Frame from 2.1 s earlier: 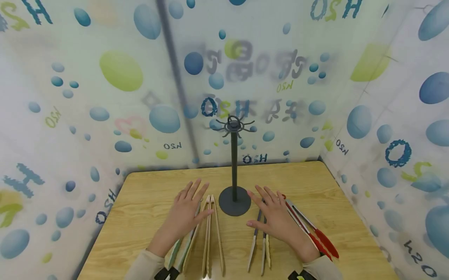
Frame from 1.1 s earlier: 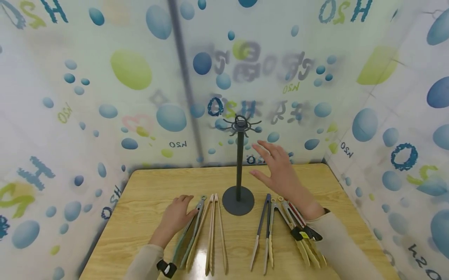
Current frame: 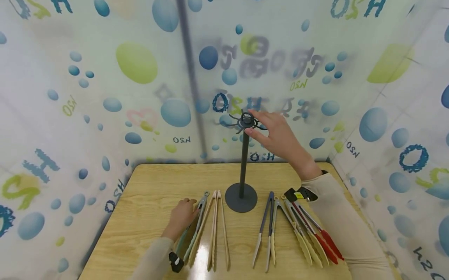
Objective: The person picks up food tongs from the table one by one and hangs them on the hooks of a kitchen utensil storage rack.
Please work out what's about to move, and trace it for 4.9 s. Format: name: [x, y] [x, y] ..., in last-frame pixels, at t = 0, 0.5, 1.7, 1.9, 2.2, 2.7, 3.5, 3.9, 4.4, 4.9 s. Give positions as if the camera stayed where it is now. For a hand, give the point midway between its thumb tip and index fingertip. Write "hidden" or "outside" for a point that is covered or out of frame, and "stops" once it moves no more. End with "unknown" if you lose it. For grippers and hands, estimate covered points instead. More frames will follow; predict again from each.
pale green silicone-tipped tongs: [194, 228] [195, 227] [197, 219] [198, 210] [203, 195] [216, 173] [222, 162] [222, 160] [225, 158] [228, 157]
left hand: [195, 207] [199, 207] [197, 198] [198, 189] [202, 173] [212, 155] [218, 145] [219, 145] [220, 145] [223, 145]

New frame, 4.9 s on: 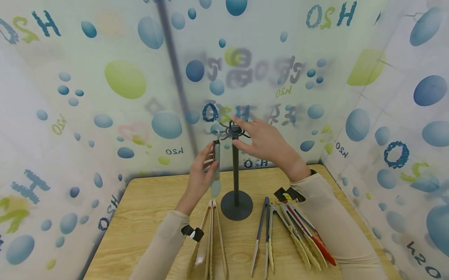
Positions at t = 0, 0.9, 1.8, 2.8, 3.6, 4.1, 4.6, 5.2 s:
pale green silicone-tipped tongs: [215, 163] [224, 164] [232, 161] stops
left hand: [212, 152] [214, 152] [210, 152] [206, 189] [200, 215] [200, 218] [201, 219] [203, 222]

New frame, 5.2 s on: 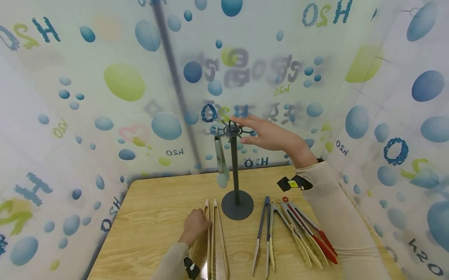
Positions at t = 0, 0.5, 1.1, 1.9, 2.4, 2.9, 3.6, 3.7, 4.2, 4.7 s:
beige tongs: [203, 236] [200, 227] [197, 201] [205, 168] [209, 164] [213, 161] [218, 159] stops
left hand: [203, 222] [199, 209] [194, 181] [203, 152] [207, 148] [210, 147] [215, 148] stops

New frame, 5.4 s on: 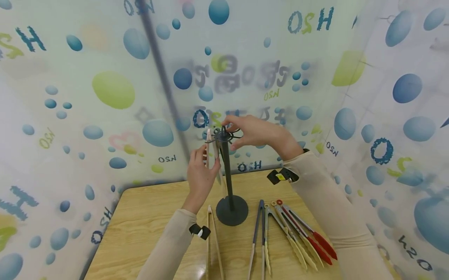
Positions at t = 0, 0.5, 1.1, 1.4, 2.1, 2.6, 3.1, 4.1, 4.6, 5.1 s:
beige tongs: [213, 243] [213, 243] [213, 243] [213, 243] [215, 245] [213, 245] [214, 244] [203, 208] [196, 183] [198, 171]
left hand: [209, 151] [210, 150] [202, 157] [199, 180] [212, 222] [211, 225] [211, 223] [200, 193] [193, 168] [196, 157]

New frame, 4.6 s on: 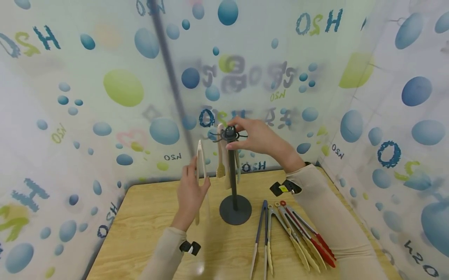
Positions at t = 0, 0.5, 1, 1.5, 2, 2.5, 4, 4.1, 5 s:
beige tongs: [202, 180] [204, 169] [209, 164] [215, 162] [216, 160] stops
left hand: [198, 167] [202, 155] [207, 152] [212, 155] [215, 154] [215, 155] [225, 131] [226, 131] [229, 131]
right hand: [223, 136] [222, 136] [223, 136] [223, 136] [223, 136] [223, 135] [222, 137] [222, 137] [251, 138]

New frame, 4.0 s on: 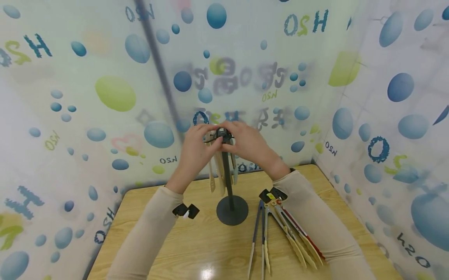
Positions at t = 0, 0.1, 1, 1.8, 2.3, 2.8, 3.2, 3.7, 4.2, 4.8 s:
red silicone-tipped tongs: [300, 231] [300, 231] [300, 231] [300, 231] [300, 231] [298, 227] [299, 224] [299, 224] [299, 221] [295, 210]
right hand: [213, 138] [213, 138] [243, 138] [281, 191] [289, 213] [289, 217] [291, 216] [289, 215] [291, 210] [289, 200]

